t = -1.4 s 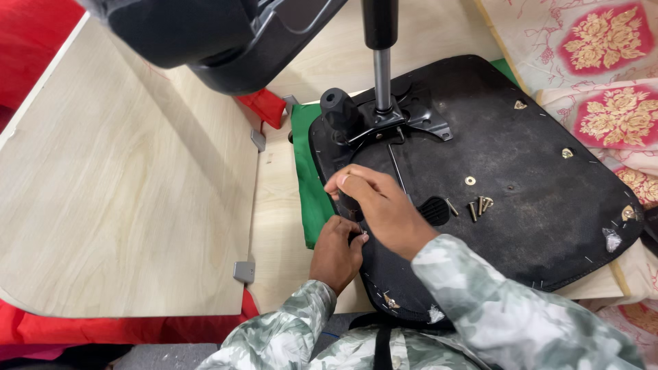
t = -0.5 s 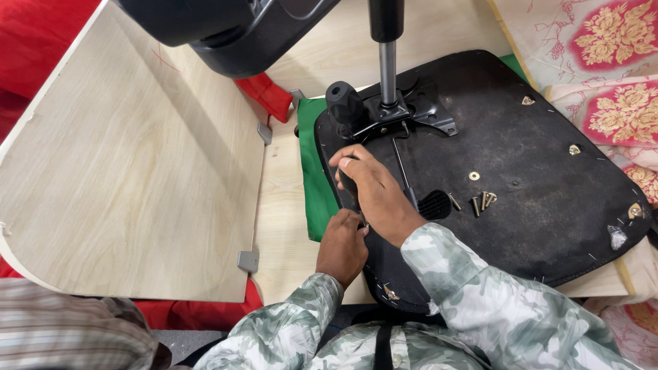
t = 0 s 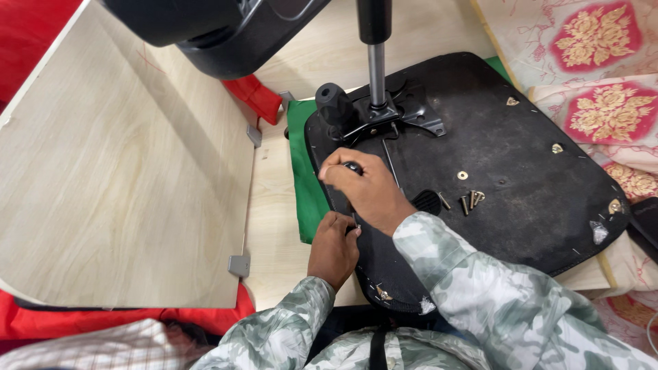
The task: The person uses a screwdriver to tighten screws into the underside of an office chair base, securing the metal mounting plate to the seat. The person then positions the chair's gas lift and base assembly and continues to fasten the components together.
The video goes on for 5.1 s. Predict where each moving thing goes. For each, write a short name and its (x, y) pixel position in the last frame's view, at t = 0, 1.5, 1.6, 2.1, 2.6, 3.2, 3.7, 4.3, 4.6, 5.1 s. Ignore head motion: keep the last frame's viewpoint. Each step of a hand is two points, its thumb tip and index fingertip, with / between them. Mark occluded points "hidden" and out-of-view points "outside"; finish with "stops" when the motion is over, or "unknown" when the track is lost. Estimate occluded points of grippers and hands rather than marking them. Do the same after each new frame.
black-handled screwdriver: (352, 175) (352, 181) (345, 183) (351, 199) (354, 181) (333, 180) (353, 171) (335, 185) (346, 177) (344, 174)
right hand: (324, 170)/(323, 178) (333, 153)/(337, 183) (342, 153)/(334, 178) (328, 176)/(341, 178) (332, 152)/(336, 178) (313, 187)/(326, 187) (326, 166)/(331, 184) (318, 193)/(323, 194) (325, 180)/(324, 196) (330, 165)/(322, 176)

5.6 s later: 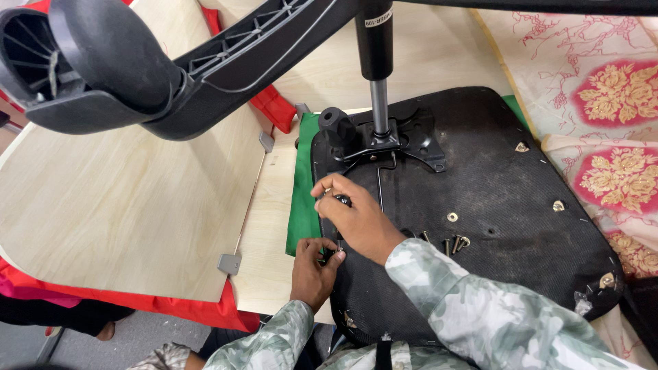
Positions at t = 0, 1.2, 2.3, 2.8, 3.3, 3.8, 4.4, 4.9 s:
black-handled screwdriver: (341, 203) (325, 216) (310, 209) (312, 202) (302, 220) (314, 206) (307, 224) (316, 211)
left hand: (343, 256)/(334, 250) (336, 255)/(332, 247) (335, 260)/(331, 253) (333, 260)/(330, 254) (330, 256)/(332, 252) (334, 259)/(331, 254) (335, 260)/(329, 250) (329, 259)/(326, 255)
right hand: (316, 201)/(315, 198) (301, 209)/(308, 214) (289, 211)/(312, 212) (292, 185)/(298, 214) (289, 203)/(293, 212) (295, 200)/(293, 208) (301, 196)/(295, 206) (296, 209)/(299, 214)

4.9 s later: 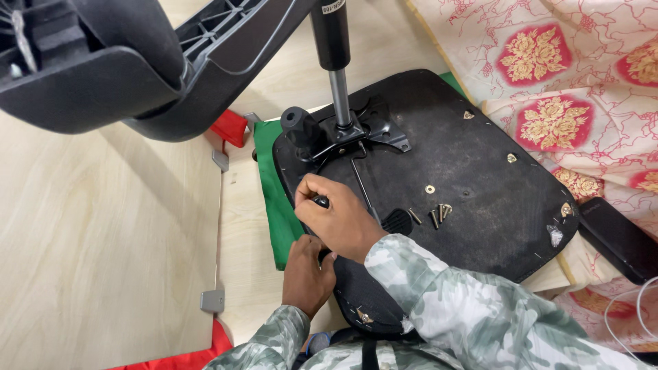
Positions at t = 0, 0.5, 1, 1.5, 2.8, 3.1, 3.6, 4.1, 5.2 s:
black-handled screwdriver: (321, 203) (298, 224) (296, 217) (313, 208) (300, 222) (301, 222) (316, 205) (303, 222) (318, 218)
left hand: (332, 255)/(327, 252) (337, 255)/(336, 249) (334, 252)/(332, 242) (333, 248)/(331, 237) (337, 261)/(330, 244) (332, 259)/(333, 244) (334, 258)/(330, 250) stops
right hand: (299, 206)/(303, 211) (290, 201)/(282, 209) (272, 228)/(302, 224) (284, 214)/(303, 233) (291, 203)/(292, 222) (272, 236)/(282, 236) (290, 208)/(291, 216) (297, 204)/(289, 219) (315, 190)/(308, 206)

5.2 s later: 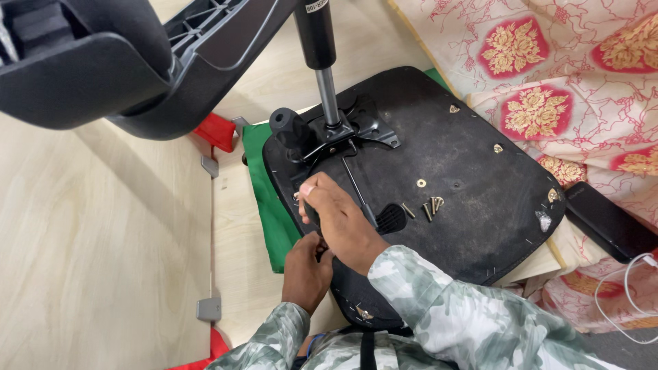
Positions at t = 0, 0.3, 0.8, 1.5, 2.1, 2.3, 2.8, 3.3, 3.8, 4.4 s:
black-handled screwdriver: (311, 214) (306, 214) (299, 215) (294, 213) (297, 214) (292, 214) (310, 223) (299, 217) (300, 224) (295, 225)
right hand: (307, 185)/(300, 203) (281, 220)/(281, 228) (275, 221)/(287, 222) (271, 215)/(275, 227) (263, 212)/(259, 224) (267, 211)/(280, 234) (287, 201)/(289, 208) (270, 219)/(268, 225) (284, 196)/(281, 206) (274, 236)/(295, 225)

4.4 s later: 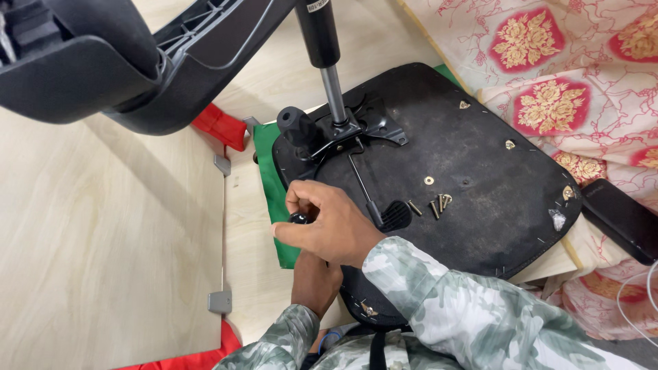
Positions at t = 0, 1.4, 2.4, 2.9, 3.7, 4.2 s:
black-handled screwdriver: (300, 220) (306, 220) (323, 210) (316, 216) (317, 212) (306, 214)
left hand: (335, 251)/(335, 244) (343, 237)/(338, 223) (338, 249)/(328, 242) (341, 242)/(332, 225) (338, 242)/(329, 233) (346, 239)/(336, 223)
right hand: (280, 231)/(301, 220) (287, 235)/(284, 232) (315, 190)/(310, 200) (295, 230)/(311, 229) (305, 186)/(309, 208) (286, 225)/(312, 216)

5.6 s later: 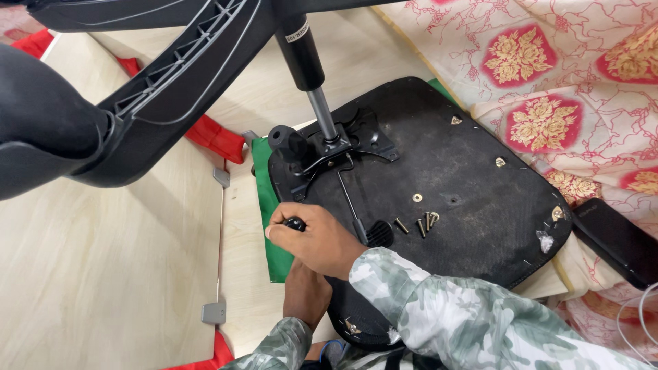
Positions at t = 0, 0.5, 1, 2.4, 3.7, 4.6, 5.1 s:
black-handled screwdriver: (294, 226) (289, 227) (283, 228) (296, 233) (273, 232) (276, 241) (280, 249)
right hand: (265, 231)/(273, 239) (278, 218)/(275, 229) (258, 239)/(293, 230) (273, 217)/(287, 224) (252, 243)/(277, 241) (257, 226)/(258, 238) (252, 256)/(264, 256)

